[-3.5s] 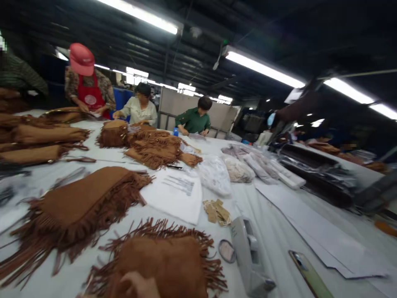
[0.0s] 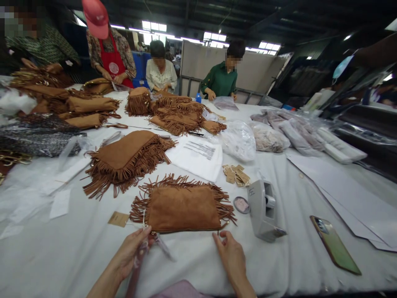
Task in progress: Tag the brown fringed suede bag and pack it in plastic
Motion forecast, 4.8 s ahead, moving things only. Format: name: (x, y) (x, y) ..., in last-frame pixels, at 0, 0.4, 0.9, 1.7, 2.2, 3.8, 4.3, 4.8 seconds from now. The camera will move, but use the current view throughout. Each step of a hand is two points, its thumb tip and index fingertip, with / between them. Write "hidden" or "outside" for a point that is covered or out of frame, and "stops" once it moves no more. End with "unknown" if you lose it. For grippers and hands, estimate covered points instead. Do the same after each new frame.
brown fringed suede bag: (184, 208) (182, 208) (182, 212) (177, 207) (170, 224) hidden (181, 234) (189, 216)
left hand: (153, 227)/(152, 231) (155, 217)/(154, 223) unknown
right hand: (216, 234)/(218, 236) (237, 227)/(236, 230) (217, 235)/(215, 232) (209, 215)/(207, 226) unknown

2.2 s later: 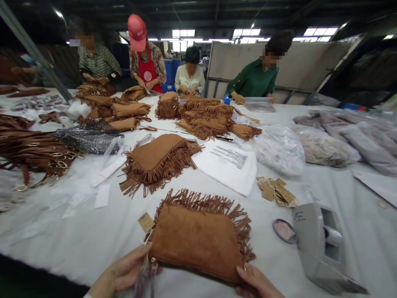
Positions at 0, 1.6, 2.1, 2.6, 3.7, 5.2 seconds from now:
brown fringed suede bag: (197, 240) hidden (210, 257) (218, 235) (214, 230) (215, 230)
kraft paper hang tag: (146, 222) hidden hidden hidden (176, 211) (198, 219)

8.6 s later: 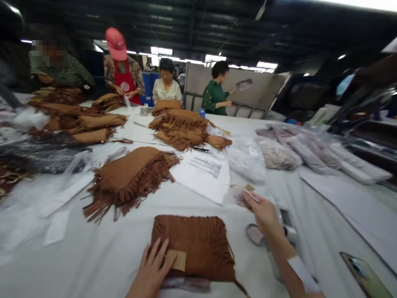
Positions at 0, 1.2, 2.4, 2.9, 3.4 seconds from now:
brown fringed suede bag: (192, 247) (192, 235) stops
kraft paper hang tag: (176, 260) (150, 260) (182, 256) hidden hidden
small translucent packet: (241, 195) (169, 258) (185, 258) hidden hidden
left hand: outside/(176, 261) (149, 255)/(157, 239) (174, 256)/(181, 239) unknown
right hand: (244, 195)/(244, 192) (172, 250)/(172, 262) (252, 240)/(250, 233) (212, 192)/(211, 196) (205, 189)/(207, 192)

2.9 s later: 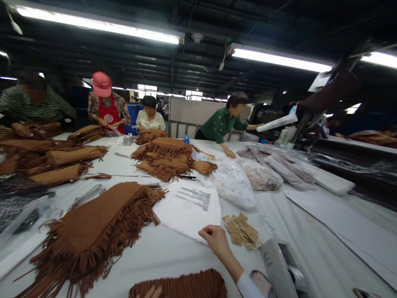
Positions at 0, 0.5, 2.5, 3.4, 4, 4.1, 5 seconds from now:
brown fringed suede bag: (179, 288) (179, 288) (179, 288) (179, 288) (179, 288) (179, 288) outside
clear printed plastic bag: (189, 207) (189, 209) (181, 212) (181, 253) (170, 286) outside outside
right hand: (201, 231)/(201, 236) (194, 225)/(196, 228) (216, 230)/(223, 235) outside outside outside outside

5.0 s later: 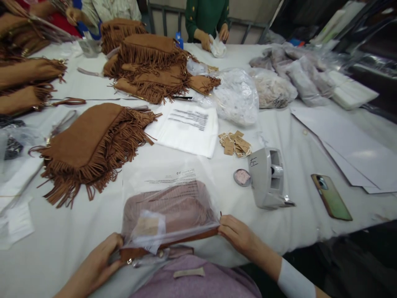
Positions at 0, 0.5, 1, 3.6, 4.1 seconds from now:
brown fringed suede bag: (169, 217) (180, 241) (184, 249) (175, 207) (170, 184)
kraft paper hang tag: (147, 226) (153, 242) (159, 260) (154, 202) (144, 184)
small translucent packet: (148, 231) (155, 249) (162, 268) (157, 206) (152, 187)
clear printed plastic bag: (169, 207) (170, 209) (168, 216) (176, 207) (173, 186)
left hand: (125, 256)/(122, 252) (177, 249)/(175, 236) (217, 228)/(214, 226) (133, 228)/(130, 235) (120, 219)/(119, 225)
right hand: (221, 233)/(217, 233) (229, 230)/(222, 230) (228, 231)/(227, 226) (218, 217)/(218, 215) (207, 226)/(208, 218)

